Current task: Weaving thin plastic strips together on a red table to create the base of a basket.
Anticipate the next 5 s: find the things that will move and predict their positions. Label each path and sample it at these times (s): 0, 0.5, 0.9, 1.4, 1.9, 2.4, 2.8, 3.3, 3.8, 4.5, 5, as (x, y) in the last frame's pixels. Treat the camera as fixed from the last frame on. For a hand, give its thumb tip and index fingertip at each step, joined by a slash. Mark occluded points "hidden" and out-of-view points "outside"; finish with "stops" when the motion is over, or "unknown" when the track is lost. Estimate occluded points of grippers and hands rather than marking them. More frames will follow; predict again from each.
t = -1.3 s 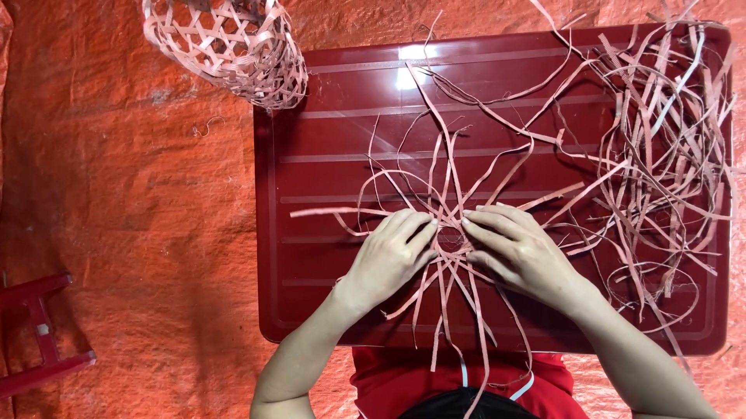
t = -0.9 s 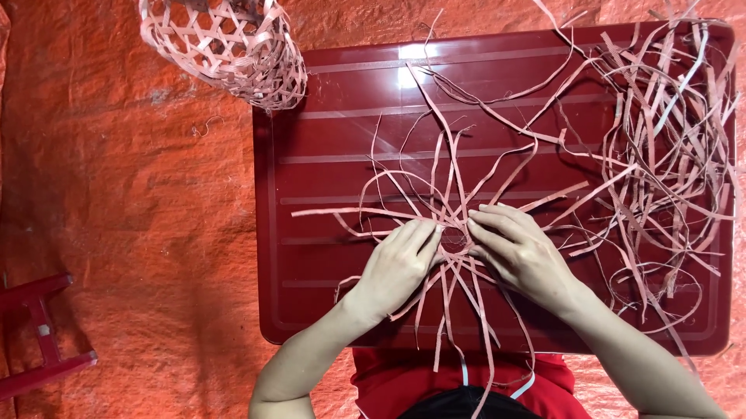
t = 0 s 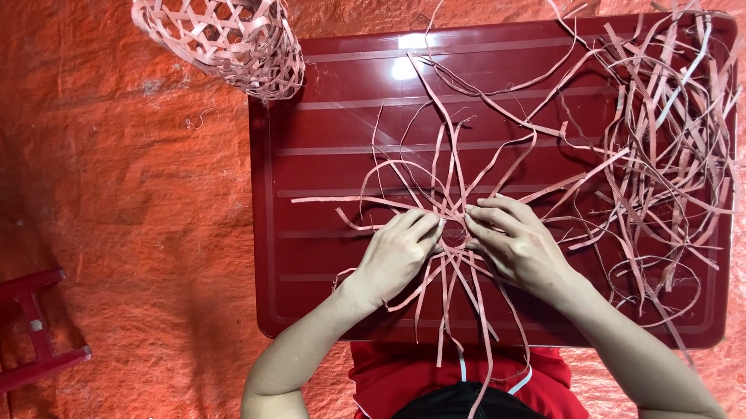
left hand: (445, 247)/(438, 234) (442, 233)/(444, 208) (439, 237)/(453, 207) (437, 246)/(448, 207) (449, 258)/(444, 208) (452, 253)/(453, 195) (454, 251)/(452, 204) stops
right hand: (469, 240)/(465, 224) (471, 240)/(472, 206) (469, 239)/(466, 207) (471, 240)/(470, 206) (467, 253)/(473, 217) stops

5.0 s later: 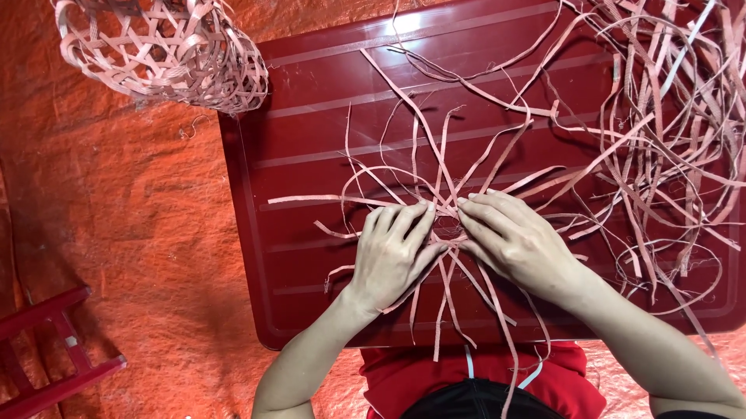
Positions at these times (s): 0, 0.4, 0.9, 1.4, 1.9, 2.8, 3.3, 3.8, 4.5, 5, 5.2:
left hand: (445, 244)/(435, 209) (444, 240)/(434, 210) (444, 240)/(434, 209) (423, 240)/(419, 212) (424, 243)/(423, 221) (423, 248)/(427, 229) (427, 248)/(430, 231) (433, 239)/(431, 219) (435, 252)/(440, 209) (436, 252)/(434, 210) (426, 254)/(427, 216)
right hand: (460, 236)/(460, 218) (460, 236)/(458, 219) (461, 235)/(458, 217) (468, 234)/(458, 213) (472, 232)/(461, 219) (487, 247)/(472, 231) (493, 250)/(474, 232) (477, 245)/(465, 228) (471, 242)/(452, 222) (475, 237)/(456, 223) (476, 240)/(458, 227)

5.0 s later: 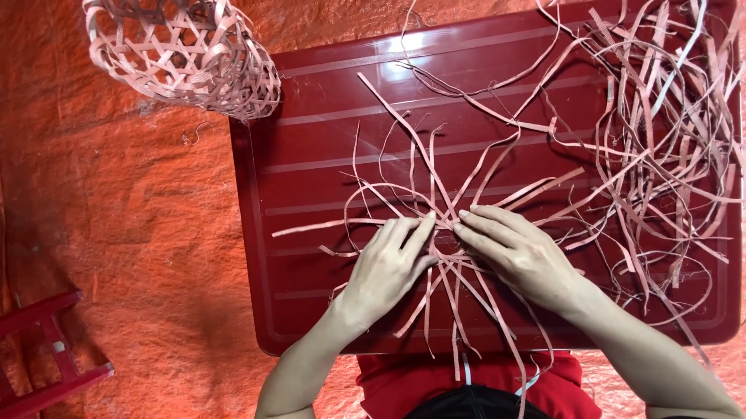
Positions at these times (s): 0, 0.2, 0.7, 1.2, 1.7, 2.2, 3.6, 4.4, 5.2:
left hand: (438, 259)/(436, 218) (428, 261)/(430, 223) (427, 255)/(429, 226) (438, 257)/(426, 231) (440, 262)/(428, 225) (432, 258)/(430, 225) (441, 266)/(443, 216) stops
right hand: (476, 244)/(458, 230) (477, 247)/(460, 234) (479, 246)/(459, 234) (478, 247)/(460, 235) (485, 248)/(464, 234) (477, 242)/(464, 233) (459, 260)/(459, 231) (454, 250)/(456, 223) (453, 256)/(461, 224)

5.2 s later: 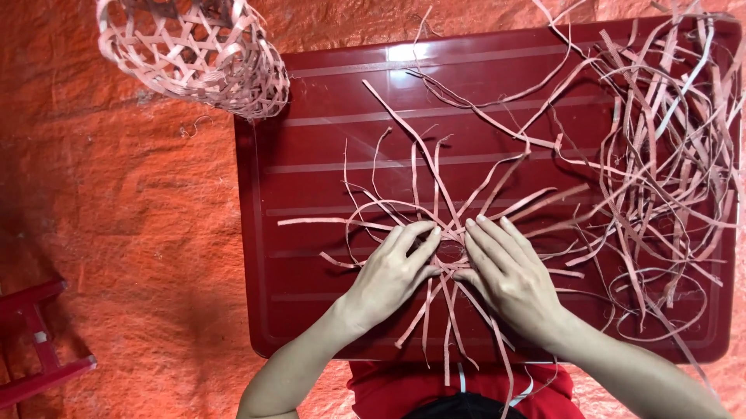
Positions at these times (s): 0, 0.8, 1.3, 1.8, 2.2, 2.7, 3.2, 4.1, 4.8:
star-shaped woven base of pink strips: (450, 251) (450, 252) (449, 265) (454, 263) (450, 270) (449, 268) (453, 265) stops
left hand: (441, 269)/(444, 230) (436, 265)/(432, 226) (432, 281)/(416, 249) (425, 280)/(434, 254) (439, 296)/(430, 264) (436, 289)/(431, 261) (445, 290)/(438, 251) (447, 280)/(443, 239) (447, 278)/(447, 234)
right hand: (455, 267)/(464, 235) (469, 267)/(467, 236) (470, 270)/(469, 252) (479, 299)/(479, 262) (477, 301)/(467, 272) (475, 295)/(462, 271) (476, 293)/(465, 265) (465, 279)/(464, 245) (467, 277)/(469, 238)

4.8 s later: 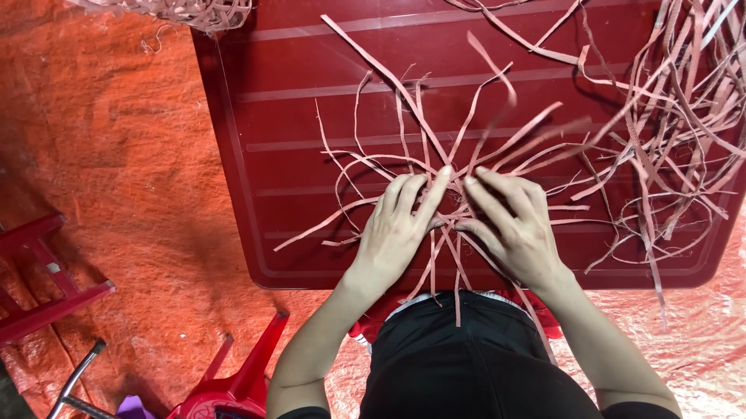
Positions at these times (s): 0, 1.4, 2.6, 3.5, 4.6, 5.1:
left hand: (442, 218)/(444, 174) (430, 217)/(432, 185) (430, 212)/(431, 182) (429, 212)/(432, 185) (425, 238)/(434, 201) (426, 238)/(434, 201)
right hand: (462, 219)/(467, 179) (457, 215)/(459, 185) (465, 210)/(460, 188) (456, 210)/(460, 187) (469, 241)/(456, 213) (469, 240)/(454, 211)

